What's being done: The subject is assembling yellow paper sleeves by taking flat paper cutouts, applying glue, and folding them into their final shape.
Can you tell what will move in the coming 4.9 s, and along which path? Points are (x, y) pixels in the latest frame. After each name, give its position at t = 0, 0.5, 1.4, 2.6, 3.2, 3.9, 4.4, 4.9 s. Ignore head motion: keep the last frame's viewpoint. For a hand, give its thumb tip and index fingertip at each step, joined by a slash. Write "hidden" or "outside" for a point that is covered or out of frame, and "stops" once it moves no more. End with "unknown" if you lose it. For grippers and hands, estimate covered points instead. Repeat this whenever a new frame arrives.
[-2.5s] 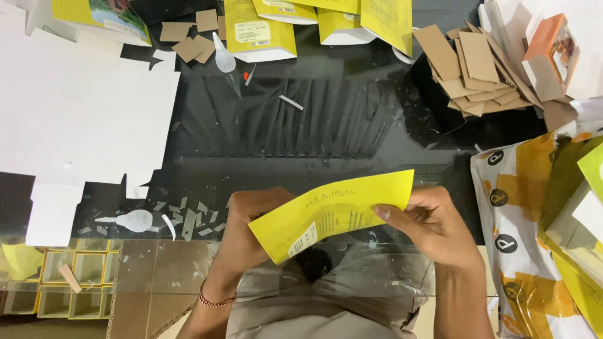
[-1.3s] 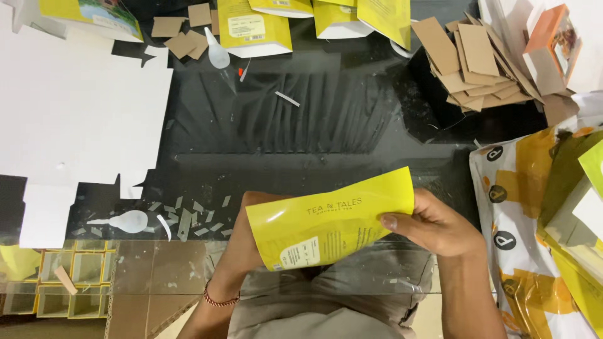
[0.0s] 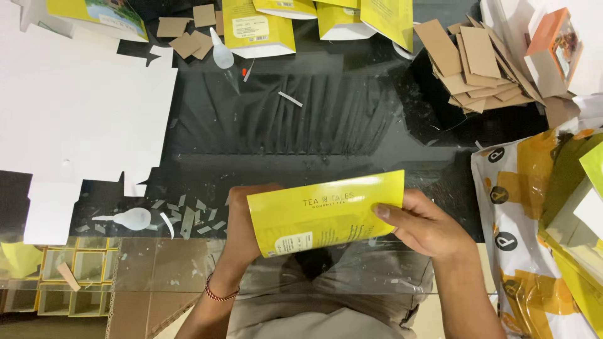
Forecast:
yellow printed paper sleeve: (326, 214) (401, 213) (370, 245) (330, 248) (327, 251) (317, 209) (313, 202) (329, 202)
left hand: (299, 215)/(287, 217) (347, 306)/(337, 163) (381, 286)/(354, 168) (334, 292)/(324, 166) (335, 288)/(322, 172) (334, 246)/(315, 206) (335, 258)/(309, 184) (333, 236)/(278, 160)
right hand: (378, 210)/(351, 200) (404, 174)/(401, 176) (354, 196)/(343, 182) (331, 299)/(339, 180) (330, 283)/(346, 183) (322, 249)/(340, 225) (321, 270)/(347, 174) (348, 242)/(323, 222)

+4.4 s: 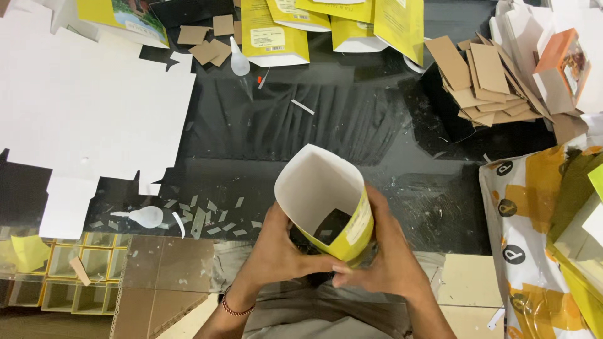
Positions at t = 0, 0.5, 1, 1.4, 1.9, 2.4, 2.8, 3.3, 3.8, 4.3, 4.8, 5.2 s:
yellow printed paper sleeve: (325, 207) (342, 208) (341, 215) (343, 204) (345, 202) (351, 220) (322, 212) (333, 208) (299, 199) (324, 182) (331, 197) (341, 220)
left hand: (346, 262)/(321, 190) (345, 241)/(294, 165) (321, 233)/(302, 171) (341, 247)/(332, 184) (348, 259)/(333, 193) (344, 289)/(307, 184) (320, 261)/(289, 170) (334, 272)/(341, 179) (272, 224)/(302, 221) (316, 215)/(305, 168) (317, 227)/(317, 183) (325, 239)/(319, 178)
right hand: (331, 274)/(359, 182) (359, 247)/(333, 228) (385, 237)/(348, 193) (377, 223)/(368, 170) (373, 229)/(361, 171) (374, 248)/(369, 184) (364, 262)/(338, 180) (350, 237)/(350, 171) (300, 260)/(354, 169) (294, 246)/(364, 179) (347, 231)/(360, 192) (356, 231)/(365, 189)

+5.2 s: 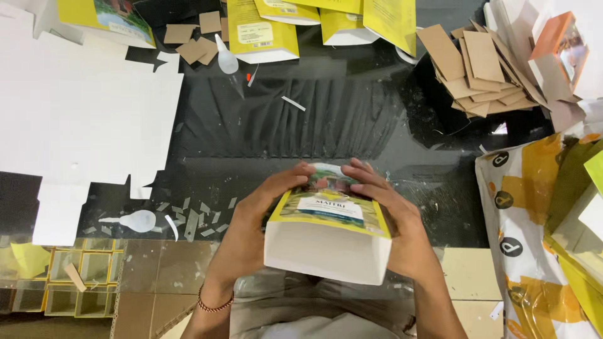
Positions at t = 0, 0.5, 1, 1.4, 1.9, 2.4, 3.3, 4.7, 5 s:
yellow printed paper sleeve: (329, 221) (341, 232) (336, 182) (318, 182) (346, 204) (353, 206) outside outside outside
yellow printed paper sleeve: (390, 21) (390, 21) (390, 21) (390, 21) (390, 21) (390, 21) (390, 21) (357, 159) (360, 167)
left hand: (313, 241)/(305, 180) (313, 244)/(314, 206) (264, 227)/(264, 159) (275, 210)/(266, 168) (304, 223)/(308, 214) (323, 225)/(334, 217) outside/(356, 28) (272, 239)/(269, 251) (266, 254)/(265, 257)
right hand: (346, 231)/(353, 189) (350, 242)/(350, 208) (348, 200)/(344, 193) (384, 211)/(390, 168) (362, 222)/(370, 201) (375, 213)/(367, 204) (399, 223)/(406, 199) (410, 242)/(400, 245) (419, 257)/(405, 253)

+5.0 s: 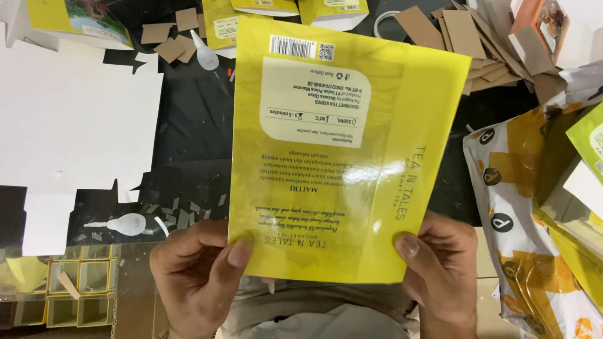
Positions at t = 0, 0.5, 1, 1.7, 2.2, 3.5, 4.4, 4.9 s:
yellow printed paper sleeve: (341, 153) (360, 174) (358, 177) (146, 93) outside hidden (95, 13) (95, 13)
flat paper cutout, yellow with white back: hidden hidden hidden hidden hidden outside (295, 160) (276, 165)
flat paper cutout, yellow with white back: hidden hidden hidden hidden hidden hidden (301, 159) (397, 145)
left hand: (247, 244)/(248, 248) (248, 232)/(249, 245) (253, 225)/(253, 241) (99, 151)/(113, 159) (27, 2)/outside (265, 193)/(259, 168) (221, 191)/(218, 190) (188, 188)/(190, 212)
right hand: (403, 237)/(390, 234) (409, 269)/(393, 255) (406, 267)/(386, 250) (389, 210)/(382, 211) (397, 213)/(391, 204) outside (381, 186)/(386, 195) unknown

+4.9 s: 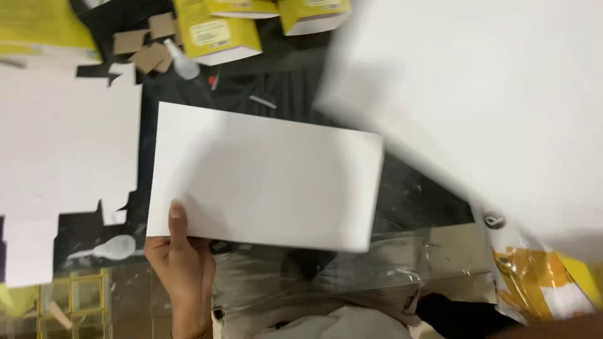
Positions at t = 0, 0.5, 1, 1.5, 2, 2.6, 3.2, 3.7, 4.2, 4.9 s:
flat paper cutout, yellow with white back: (266, 177) (253, 193) (281, 214) (276, 208) (261, 202) (267, 172) (269, 171) (269, 178) (270, 179) (274, 194)
flat paper cutout, yellow with white back: (377, 154) (537, 126) stops
small translucent glue bottle: (116, 248) (116, 248) (116, 248) (116, 248) (116, 248) (116, 248) (116, 248) (116, 248) (123, 247) (254, 230)
left hand: (177, 209)/(180, 233) (173, 219)/(175, 207) (178, 232)/(190, 230) (218, 253)/(197, 231) (205, 232)/(188, 210) (364, 276)/(326, 206) (347, 309)/(311, 239) (135, 266)/(52, 269) (134, 241)/(129, 233) (271, 232)/(267, 223)

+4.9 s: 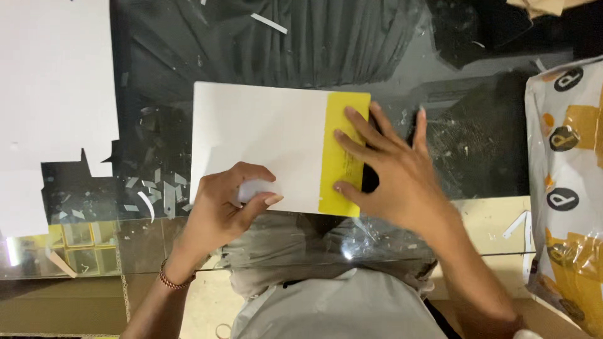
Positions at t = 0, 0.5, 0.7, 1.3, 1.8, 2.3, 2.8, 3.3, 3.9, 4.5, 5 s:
flat paper cutout, yellow with white back: (281, 149) (278, 148) (278, 147) (278, 147) (278, 148) (279, 149) (280, 148) (280, 149) (279, 150) (278, 160) (285, 170)
small translucent glue bottle: (256, 191) (270, 193) (267, 190) (273, 189) (270, 178) (269, 151) (268, 124) (267, 102) (165, 106) (109, 202) (109, 202)
left hand: (274, 196)/(270, 184) (290, 198)/(283, 184) (288, 196)/(281, 181) (293, 197)/(287, 179) (289, 181)/(284, 167) (288, 153)/(281, 141) (289, 123)/(281, 116) (289, 99)/(280, 95) (171, 121)/(171, 98) (101, 213)/(59, 211) (219, 186)/(172, 176)
right hand: (336, 190)/(337, 135) (340, 197)/(333, 128) (340, 196)/(333, 128) (340, 196)/(334, 128) (340, 195)/(334, 129) (341, 196)/(334, 128) (340, 196)/(340, 124) (342, 197)/(348, 124) (342, 198)/(349, 128) (343, 208)/(348, 143) (344, 219)/(352, 154)

